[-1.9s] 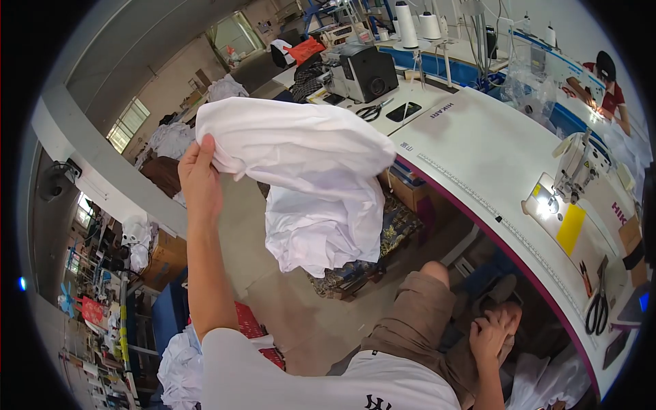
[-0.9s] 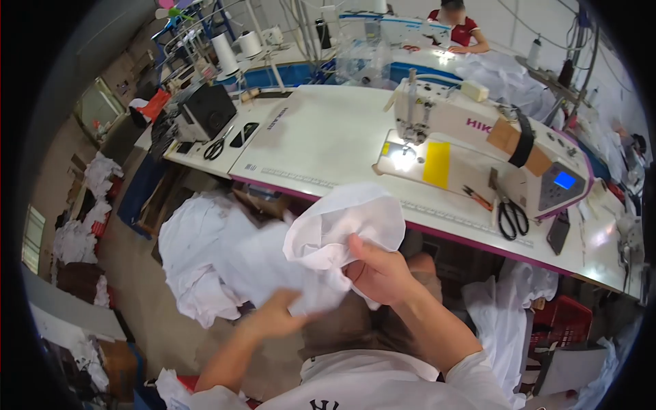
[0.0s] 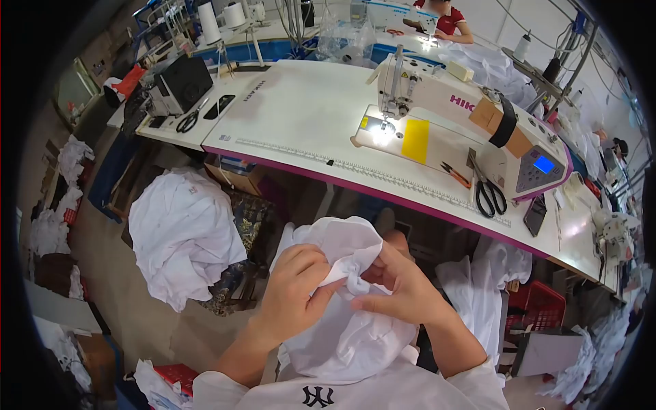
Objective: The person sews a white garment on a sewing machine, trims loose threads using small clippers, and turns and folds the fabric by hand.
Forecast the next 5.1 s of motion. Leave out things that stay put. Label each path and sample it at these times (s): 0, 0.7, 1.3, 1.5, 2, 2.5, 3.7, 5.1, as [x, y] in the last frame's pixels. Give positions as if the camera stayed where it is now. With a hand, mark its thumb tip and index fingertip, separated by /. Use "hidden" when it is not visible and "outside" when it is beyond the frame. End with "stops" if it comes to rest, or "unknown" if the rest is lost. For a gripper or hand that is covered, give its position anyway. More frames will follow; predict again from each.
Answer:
white shirt: [343, 307] [336, 307] [344, 305] [343, 305] [344, 308] [367, 298] [339, 304] [334, 310]
orange-handled thread clippers: [456, 174] [456, 174] [456, 174] [456, 174] [456, 174] [456, 174] [359, 282] [348, 289]
left hand: [335, 280]/[330, 271] [305, 258]/[317, 258] [334, 273]/[334, 260] [336, 272]/[332, 265] [325, 268]/[327, 265] [329, 274]/[337, 267] [340, 282]/[341, 261] [341, 293]/[343, 273]
right hand: [353, 302]/[349, 244] [342, 277]/[334, 284] [345, 275]/[340, 271] [344, 277]/[339, 272] [343, 279]/[339, 274] [473, 200]/[473, 194] [366, 287]/[355, 296] [350, 298]/[351, 290]

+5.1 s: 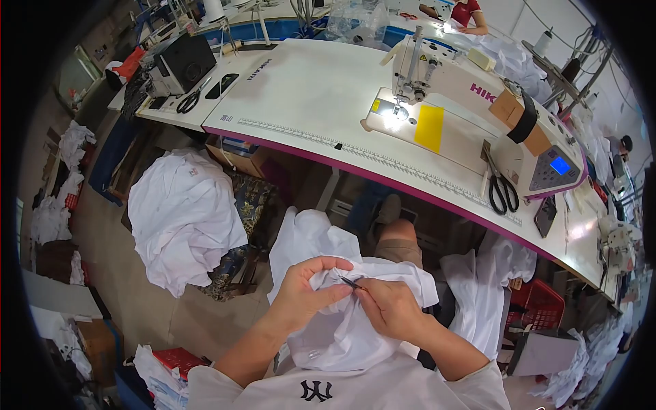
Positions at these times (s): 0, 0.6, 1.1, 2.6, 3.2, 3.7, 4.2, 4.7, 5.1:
orange-handled thread clippers: [354, 285] [352, 286] [364, 288] [360, 283] [360, 283] [361, 283] [362, 281] [361, 283] [371, 287]
right hand: [356, 295]/[357, 286] [352, 296]/[357, 288] [374, 276]/[359, 296] [368, 282]/[357, 288] [372, 279]/[355, 286] [369, 281]/[357, 285] [371, 279]/[360, 287] [367, 285]/[360, 285] [373, 294]/[370, 284]

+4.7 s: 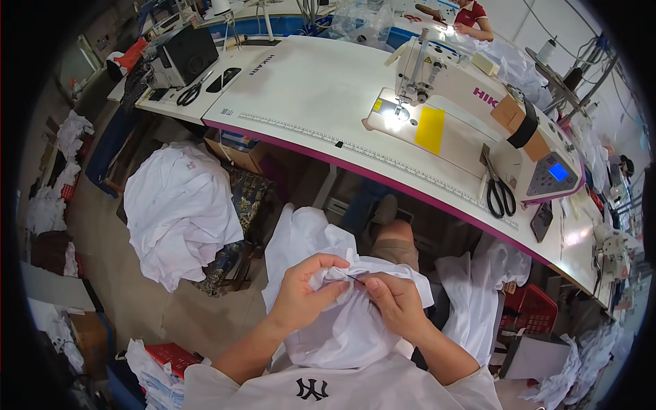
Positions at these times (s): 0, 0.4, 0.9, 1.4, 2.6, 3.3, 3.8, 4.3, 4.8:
white shirt: [338, 305] [339, 307] [342, 308] [342, 307] [342, 304] [344, 301] [351, 301] [350, 304] [345, 307]
orange-handled thread clippers: [360, 281] [370, 286] [359, 280] [358, 279] [378, 253] [392, 261] [388, 260] [383, 255] [372, 257]
left hand: [344, 284]/[345, 268] [338, 285]/[340, 268] [339, 289]/[336, 269] [342, 287]/[338, 268] [335, 278]/[333, 237] [320, 256]/[322, 235] [315, 240]/[329, 235] [316, 233]/[330, 241] [298, 220]/[316, 236]
right hand: [365, 283]/[358, 283] [371, 292]/[369, 282] [367, 280]/[361, 283] [364, 279]/[359, 285] [362, 275]/[367, 241] [370, 264]/[362, 265] [368, 266]/[360, 264] [366, 262]/[359, 262] [356, 264]/[349, 269]

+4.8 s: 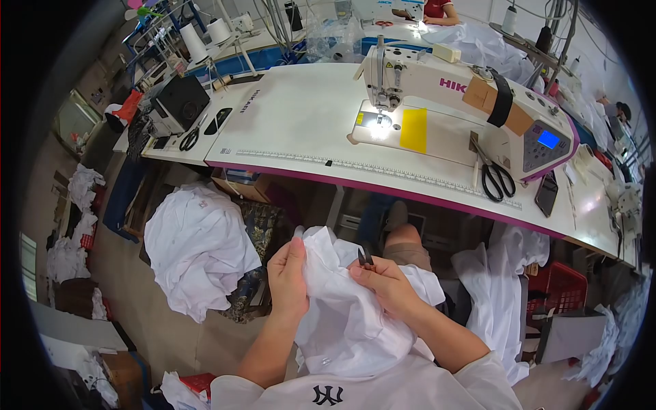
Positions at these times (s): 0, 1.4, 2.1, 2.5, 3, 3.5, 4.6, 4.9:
white shirt: [346, 311] [344, 310] [346, 303] [348, 304] [327, 308] [327, 307] [346, 301] [339, 301]
orange-handled thread clippers: [366, 261] [350, 256] [481, 190] [438, 224] [363, 274] [361, 262] [450, 161] [450, 161]
left hand: [293, 238]/[312, 250] [281, 245]/[307, 247] [298, 257]/[303, 251] [294, 247]/[302, 236] [277, 240]/[284, 238] [278, 241]/[285, 241] [291, 230]/[303, 217] [286, 238]/[296, 236]
right hand: [352, 269]/[346, 275] [339, 256]/[333, 245] [464, 190]/[472, 199] [379, 267]/[375, 259] [336, 287]/[343, 287] [339, 278]/[343, 279] [316, 204]/[287, 227] [317, 221]/[313, 238]

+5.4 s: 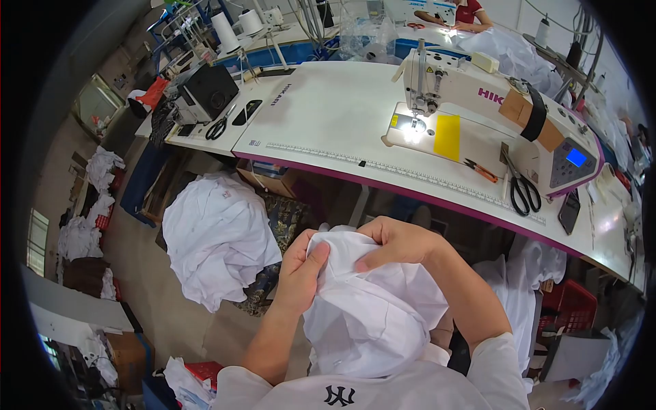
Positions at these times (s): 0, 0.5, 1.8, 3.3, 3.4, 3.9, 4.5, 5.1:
white shirt: [364, 305] [360, 304] [352, 278] [371, 304] [371, 304] [379, 302] [388, 303] [391, 305]
left hand: [322, 241]/[330, 242] [318, 238]/[328, 239] [308, 229]/[301, 218] [351, 327]/[366, 314] [352, 327]/[367, 315] [370, 323]/[379, 313] [368, 324]/[380, 311] [368, 330]/[380, 321]
right hand: [357, 269]/[346, 262] [369, 259]/[344, 243] [341, 292]/[336, 266] [379, 296]/[380, 289] [379, 296]/[381, 291] [386, 317]/[389, 314] [396, 314]/[390, 316] [395, 316]/[390, 320]

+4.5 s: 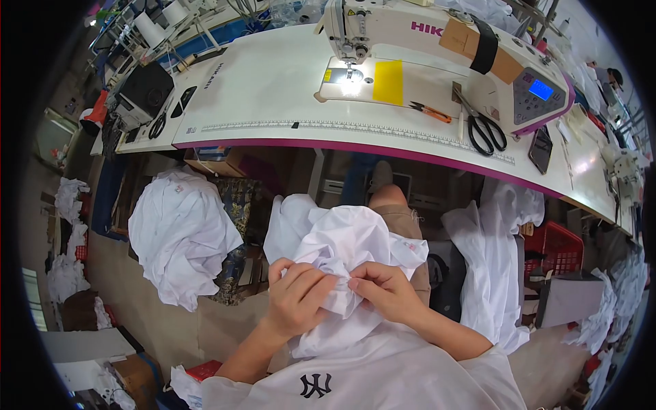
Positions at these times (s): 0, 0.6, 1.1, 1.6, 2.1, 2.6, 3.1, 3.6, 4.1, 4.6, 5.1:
white shirt: [340, 272] [345, 273] [331, 271] [330, 276] [334, 268] [341, 267] [343, 253] [319, 270] [323, 269] [329, 272] [335, 276]
left hand: [323, 298]/[330, 282] [324, 304]/[333, 293] [312, 305]/[322, 297] [318, 285]/[322, 286] [338, 257]/[343, 247] [352, 247]/[359, 231] [307, 214]/[316, 207] [273, 235]/[280, 233] [273, 233]/[276, 227] [305, 255]/[301, 247] [309, 266]/[302, 262]
right hand: [351, 282]/[346, 285] [352, 285]/[347, 290] [329, 285]/[321, 284] [344, 280]/[339, 283] [372, 265]/[364, 268] [379, 261]/[378, 267] [358, 258]/[359, 243] [354, 249]/[344, 228] [353, 248]/[345, 235] [356, 257]/[345, 254] [376, 258]/[358, 250]

